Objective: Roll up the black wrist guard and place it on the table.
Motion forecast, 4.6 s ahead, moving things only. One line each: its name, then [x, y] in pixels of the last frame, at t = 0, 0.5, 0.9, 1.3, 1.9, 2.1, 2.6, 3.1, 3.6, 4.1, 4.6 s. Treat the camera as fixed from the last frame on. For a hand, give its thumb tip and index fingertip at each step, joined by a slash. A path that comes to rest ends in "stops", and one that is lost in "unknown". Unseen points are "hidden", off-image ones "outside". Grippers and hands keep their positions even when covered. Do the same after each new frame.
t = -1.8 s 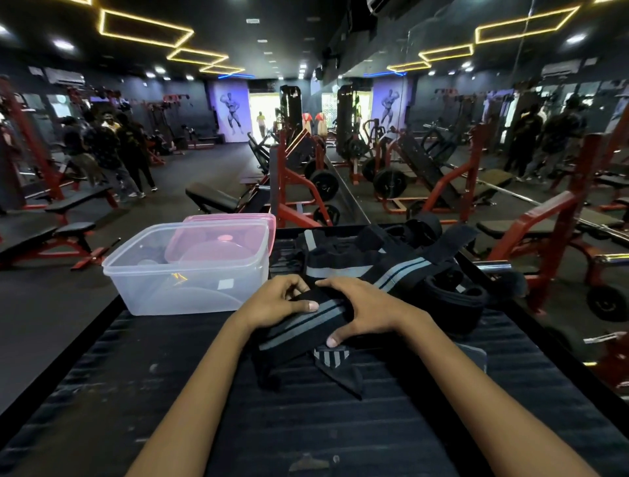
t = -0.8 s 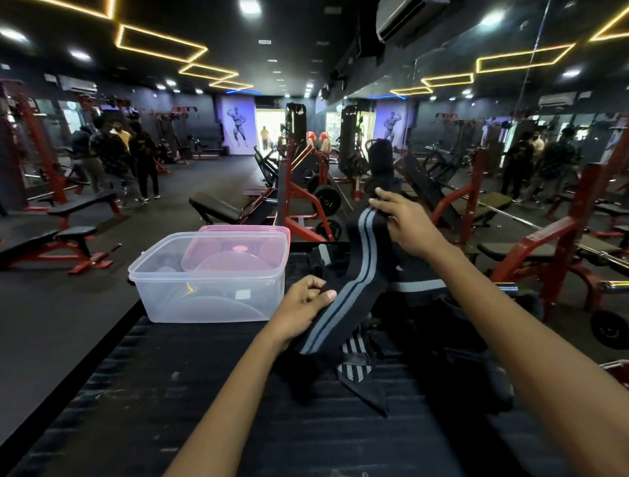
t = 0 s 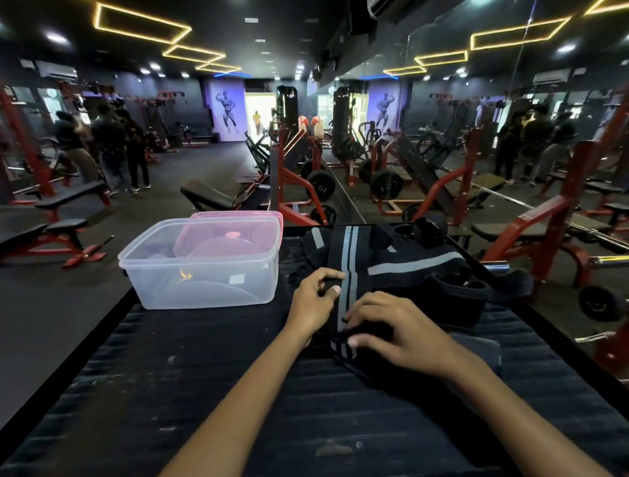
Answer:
left hand: [337, 288]/[344, 275] [358, 307]/[360, 276] [358, 296]/[358, 275] [355, 290]/[353, 274] [358, 296]/[356, 266] [356, 297]/[355, 271] [354, 294]/[351, 274] [356, 293]/[354, 273] [357, 297]/[353, 276] [357, 293]/[354, 277] [361, 301]/[351, 278]
right hand: [343, 347]/[342, 327] [366, 284]/[369, 280] [364, 297]/[362, 279] [361, 305]/[362, 279] [368, 295]/[367, 275] [369, 293]/[367, 275] [361, 298]/[360, 268] [364, 297]/[366, 273] [362, 304]/[364, 278] [364, 304]/[366, 275] [369, 283]/[364, 275]

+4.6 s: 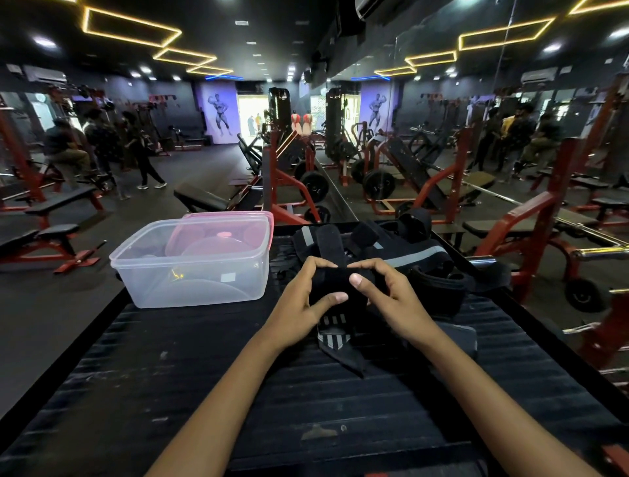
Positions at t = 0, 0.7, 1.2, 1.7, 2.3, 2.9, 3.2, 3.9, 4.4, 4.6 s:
left hand: [345, 294]/[335, 272] [345, 289]/[333, 275] [344, 288]/[336, 265] [343, 289]/[337, 269] [345, 293]/[338, 264] [346, 288]/[335, 257] [339, 278]/[329, 268] [333, 275]/[324, 261] [337, 274]/[332, 276] [348, 281]/[341, 278]
right hand: [351, 276]/[348, 269] [348, 286]/[345, 269] [346, 299]/[347, 269] [344, 300]/[344, 268] [346, 292]/[350, 275] [347, 293]/[351, 256] [346, 303]/[352, 251] [348, 292]/[354, 249] [346, 290]/[357, 248] [345, 289]/[357, 249]

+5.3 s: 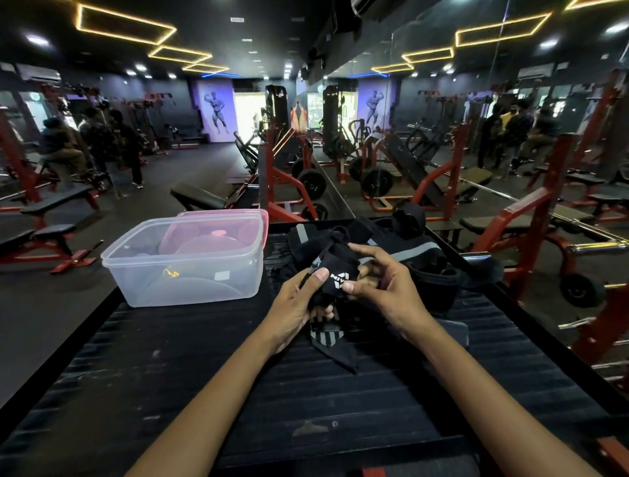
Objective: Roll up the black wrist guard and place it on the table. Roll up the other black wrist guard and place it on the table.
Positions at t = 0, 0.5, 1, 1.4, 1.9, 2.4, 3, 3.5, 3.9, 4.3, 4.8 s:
black wrist guard with two grey stripes: [334, 272] [334, 276] [333, 304] [208, 323] [206, 342] [215, 340] [197, 341] stops
black wrist guard with two grey stripes: hidden hidden hidden [378, 235] [378, 235] [378, 235] [378, 235] [369, 232] [366, 216] [372, 160] [325, 227]
left hand: [329, 272]/[341, 274] [335, 301]/[330, 266] [335, 336]/[334, 278] [212, 355]/[208, 308] [220, 362]/[214, 320] [228, 358]/[224, 317] [316, 308]/[313, 286] [326, 312]/[326, 283] [326, 310]/[327, 282] [327, 307]/[329, 278] [331, 262]/[320, 241]
right hand: [344, 287]/[348, 247] [360, 273]/[354, 267] [317, 312]/[329, 278] [311, 326]/[311, 306] [312, 330]/[317, 324] [313, 331]/[318, 327] [329, 310]/[331, 309] [364, 237]/[379, 223] [368, 211]/[383, 210] [381, 136]/[385, 134] [346, 197]/[339, 211]

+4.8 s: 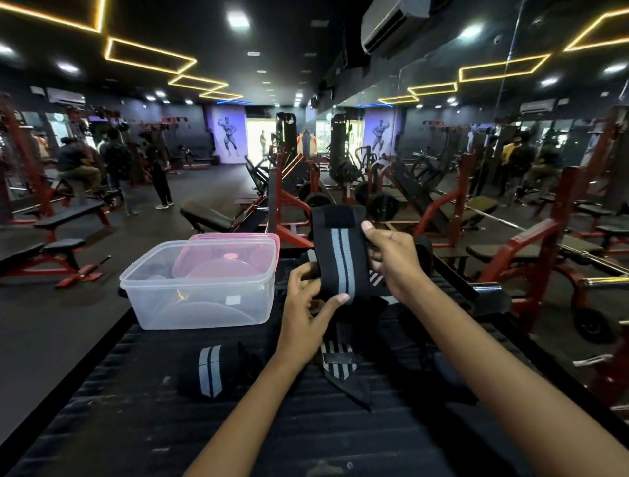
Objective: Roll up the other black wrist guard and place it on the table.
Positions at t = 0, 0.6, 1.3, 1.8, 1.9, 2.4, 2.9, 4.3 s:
black wrist guard with two grey stripes: [341, 258] [347, 262] [356, 285] [346, 265] [346, 262] [327, 287] [344, 281] [345, 290]
left hand: [346, 293]/[336, 271] [327, 279]/[326, 269] [311, 267]/[306, 240] [289, 267]/[295, 272] [292, 283]/[302, 296] [337, 315]/[348, 336] [359, 323]/[371, 339] [342, 309]/[344, 286]
right hand: [361, 229]/[355, 242] [393, 257]/[390, 230] [382, 282]/[388, 278] [406, 244]/[389, 229] [391, 229]/[373, 214] [337, 266]/[338, 264] [347, 268]/[339, 252] [353, 306]/[351, 295]

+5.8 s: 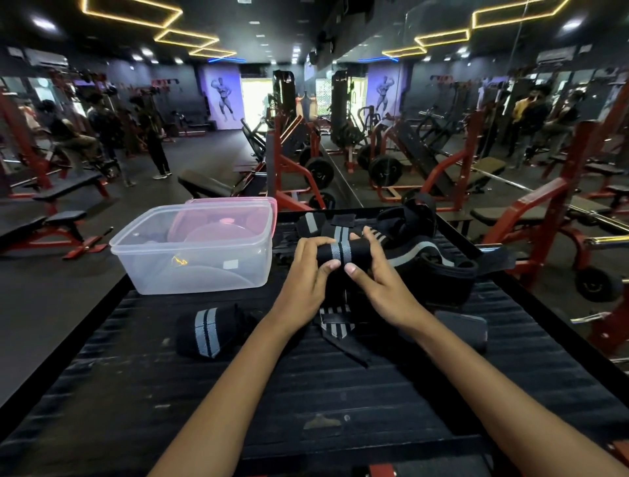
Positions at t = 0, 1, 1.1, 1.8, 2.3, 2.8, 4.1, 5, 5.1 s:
black wrist guard with two grey stripes: [342, 251] [347, 253] [350, 257] [351, 256] [350, 258] [348, 263] [346, 248] stops
left hand: [334, 259]/[332, 242] [346, 267]/[345, 237] [345, 269]/[345, 238] [343, 265]/[345, 249] [346, 263]/[343, 249] [347, 267]/[346, 244] [348, 259]/[339, 230] [338, 250]/[341, 237] [340, 250]/[340, 236]
right hand: [344, 268]/[359, 229] [352, 259]/[354, 247] [358, 251]/[357, 243] [349, 267]/[352, 247] [346, 272]/[352, 249] [347, 276]/[350, 252] [352, 261]/[360, 234] [355, 265]/[360, 232] [354, 267]/[358, 237]

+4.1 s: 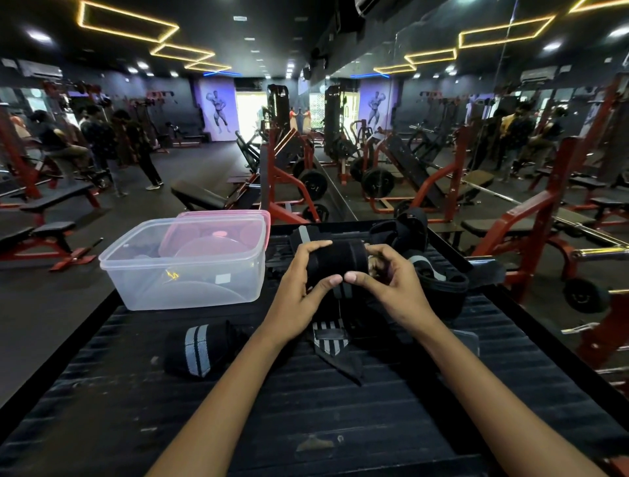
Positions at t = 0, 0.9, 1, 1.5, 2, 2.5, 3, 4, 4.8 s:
black wrist guard with two grey stripes: [200, 350] [200, 350] [200, 350] [200, 350] [200, 350] [200, 350] [200, 350] [202, 349] [200, 332]
black wrist guard with two grey stripes: [339, 264] [343, 266] [341, 263] [339, 263] [338, 263] [343, 275] [338, 275] [243, 302] [249, 316]
left hand: [341, 275]/[332, 246] [330, 265]/[334, 252] [333, 266]/[333, 251] [333, 276]/[336, 244] [338, 281]/[335, 251] [337, 277]/[340, 256] [342, 280]/[341, 258] [214, 376]/[210, 296] [188, 322]/[208, 299]
right hand: [344, 276]/[353, 250] [347, 280]/[352, 247] [347, 282]/[350, 253] [352, 281]/[350, 267] [357, 268]/[359, 254] [355, 272]/[341, 264] [344, 280]/[340, 266] [252, 317]/[267, 297] [234, 339]/[243, 307]

